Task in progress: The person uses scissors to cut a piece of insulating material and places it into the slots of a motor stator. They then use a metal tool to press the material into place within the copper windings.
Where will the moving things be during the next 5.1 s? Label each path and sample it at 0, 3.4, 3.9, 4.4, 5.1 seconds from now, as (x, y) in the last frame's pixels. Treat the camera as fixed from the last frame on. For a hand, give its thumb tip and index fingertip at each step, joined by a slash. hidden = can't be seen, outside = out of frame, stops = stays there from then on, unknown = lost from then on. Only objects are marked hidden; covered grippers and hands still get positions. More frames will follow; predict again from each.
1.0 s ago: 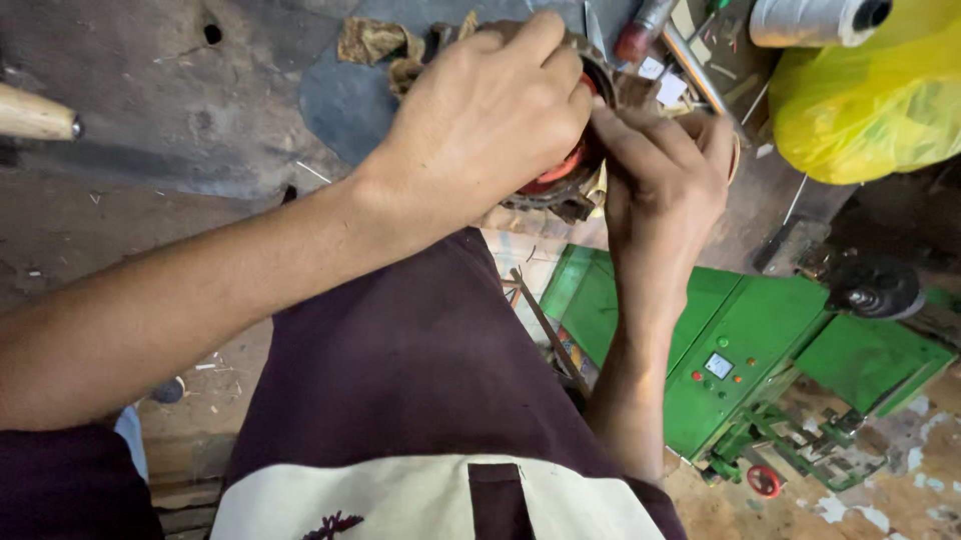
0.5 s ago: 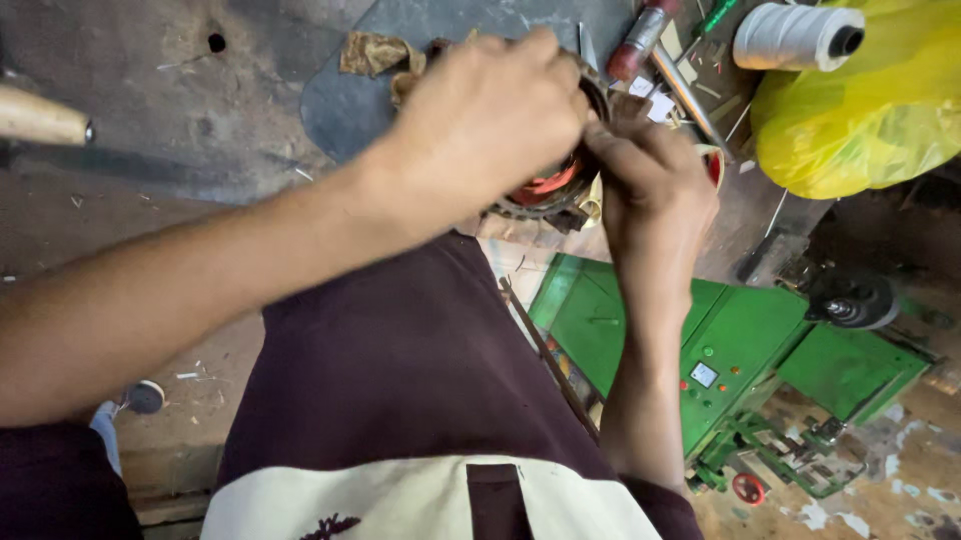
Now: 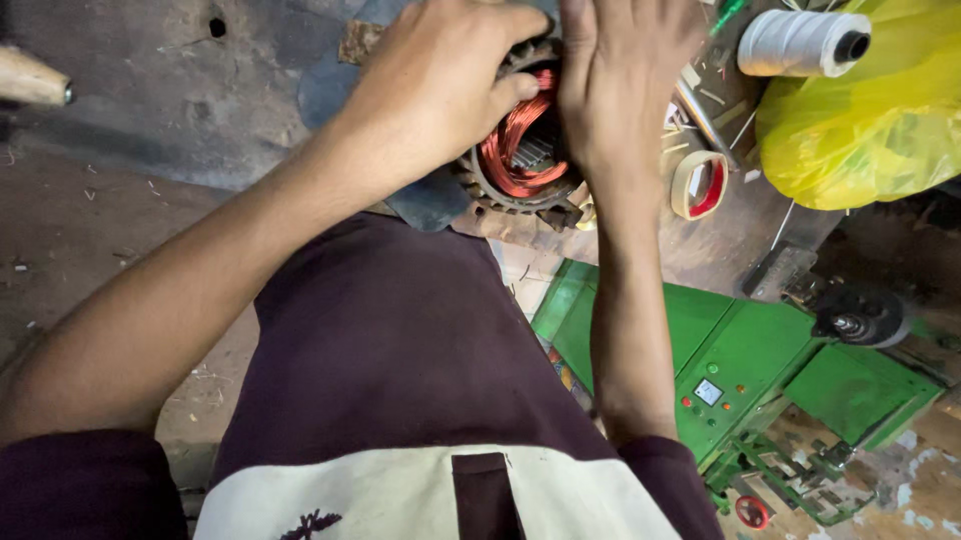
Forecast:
left hand: (540, 83)/(544, 20) (400, 211)/(394, 208) (382, 223)/(379, 216) (383, 254)/(380, 255) (171, 299)/(184, 308)

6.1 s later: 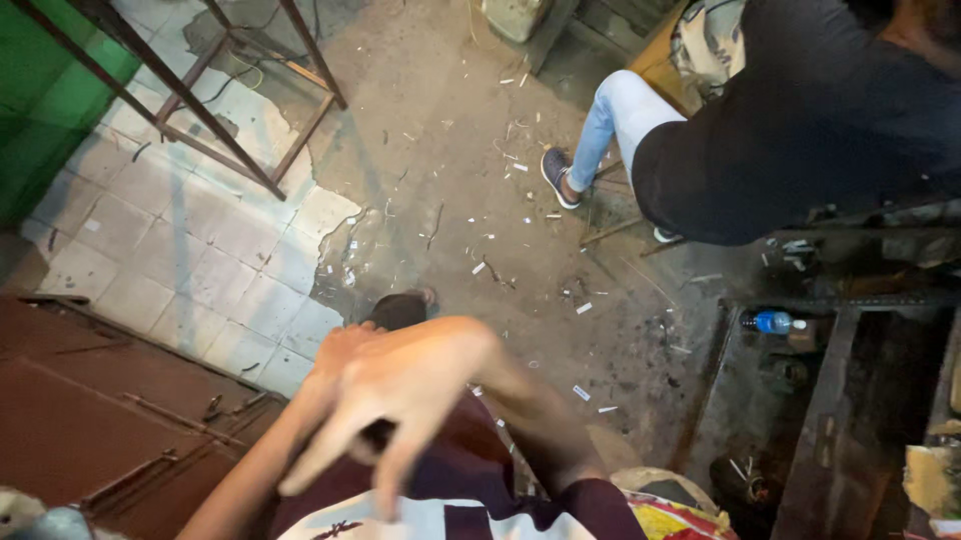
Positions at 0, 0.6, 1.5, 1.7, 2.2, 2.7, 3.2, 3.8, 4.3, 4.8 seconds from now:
left hand: (388, 350)/(376, 341) (393, 261)/(386, 261) (83, 342)/outside outside (355, 278)/(337, 276) outside outside outside outside outside
right hand: (404, 505)/(303, 480) (456, 343)/(440, 303) (385, 197)/(386, 231) (385, 121)/(400, 160) (439, 211)/(429, 213) (366, 245)/(344, 247) outside outside outside outside

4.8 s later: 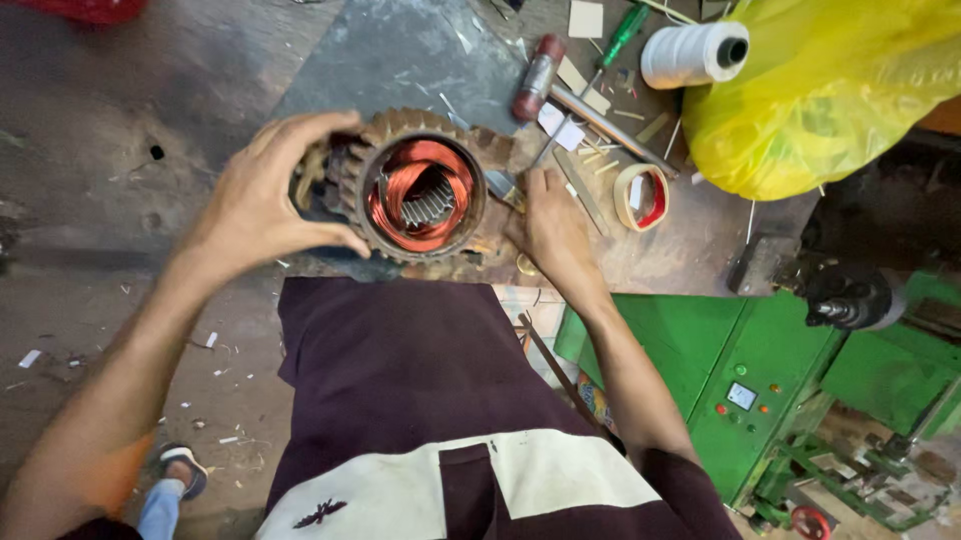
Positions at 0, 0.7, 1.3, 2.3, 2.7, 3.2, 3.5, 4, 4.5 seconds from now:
large scissors with brass handles: (518, 202) (573, 273) (465, 332) (433, 328) (419, 323) (412, 335) (408, 328) (595, 301) (561, 190)
left hand: (361, 256)/(346, 126) (372, 282)/(344, 205) (331, 248)/(371, 223) (343, 265)/(374, 242) (356, 257)/(377, 238) (354, 290)/(383, 268) (354, 296)/(377, 270) (355, 300)/(364, 242) (370, 272)/(370, 217)
right hand: (513, 221)/(529, 182) (595, 287)/(544, 283) (441, 332)/(438, 346) (418, 341)/(421, 345) (405, 350)/(411, 350) (401, 383)/(430, 343) (397, 381)/(431, 320) (591, 311)/(583, 293) (558, 205)/(565, 176)

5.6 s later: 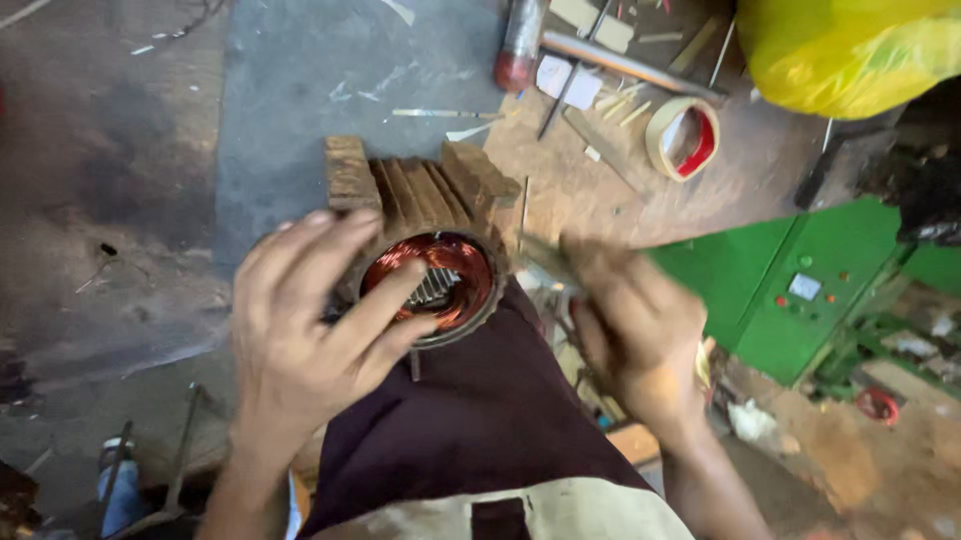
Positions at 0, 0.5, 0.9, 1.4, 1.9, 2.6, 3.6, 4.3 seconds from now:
ribbed motor stator with copper windings: (417, 247) (423, 237) (416, 235) (425, 246) (428, 259) (422, 283) (407, 262) (412, 276)
large scissors with brass handles: (578, 285) (534, 346) (533, 336) (560, 339) (533, 145) (465, 411) stops
left hand: (430, 328)/(405, 275) (432, 311)/(395, 207) (438, 312)/(420, 221) (419, 305)/(441, 274) (401, 290)/(423, 244) (370, 318)/(370, 279) (354, 269)/(319, 237) (384, 267)/(349, 256)
right hand: (582, 295)/(576, 255) (539, 362)/(532, 291) (562, 369)/(543, 284) (551, 351)/(553, 321) (522, 157)/(525, 105) (468, 264)/(436, 235) (432, 286)/(388, 257) (459, 242)/(425, 226)

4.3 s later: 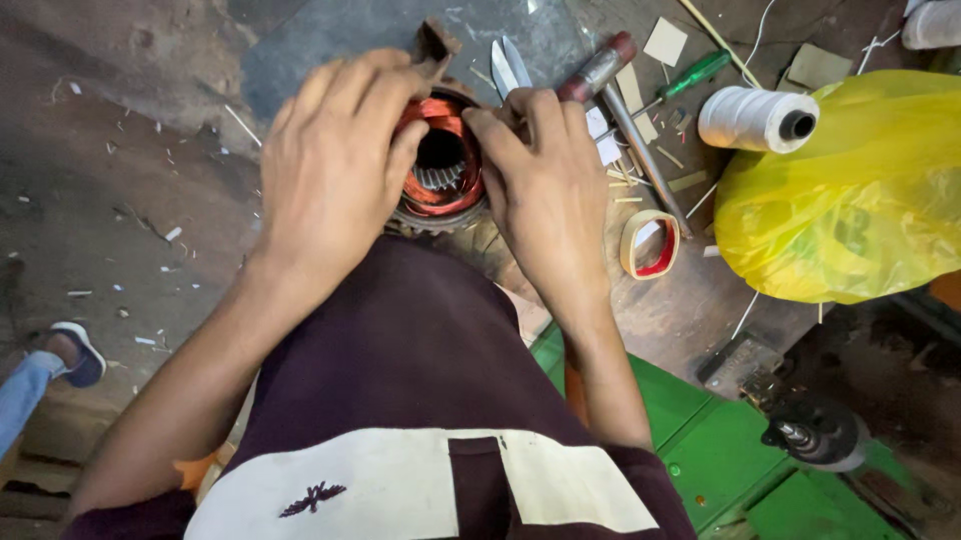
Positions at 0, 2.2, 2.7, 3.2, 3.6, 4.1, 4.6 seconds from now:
ribbed motor stator with copper windings: (435, 150) hidden (429, 191) (440, 180) (389, 148) (377, 134) (388, 121)

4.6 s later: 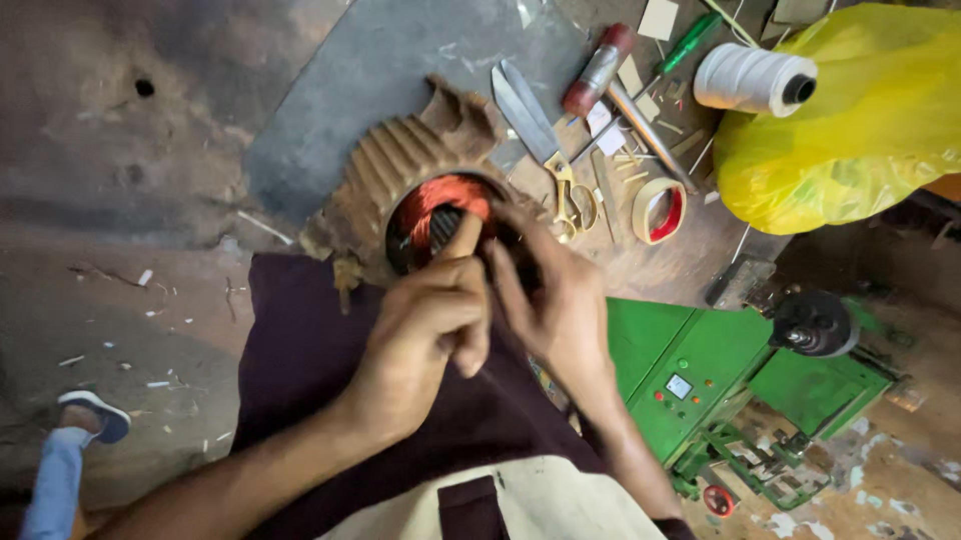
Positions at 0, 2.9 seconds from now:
right hand: (493, 249)/(502, 203) (587, 167)/(593, 163)

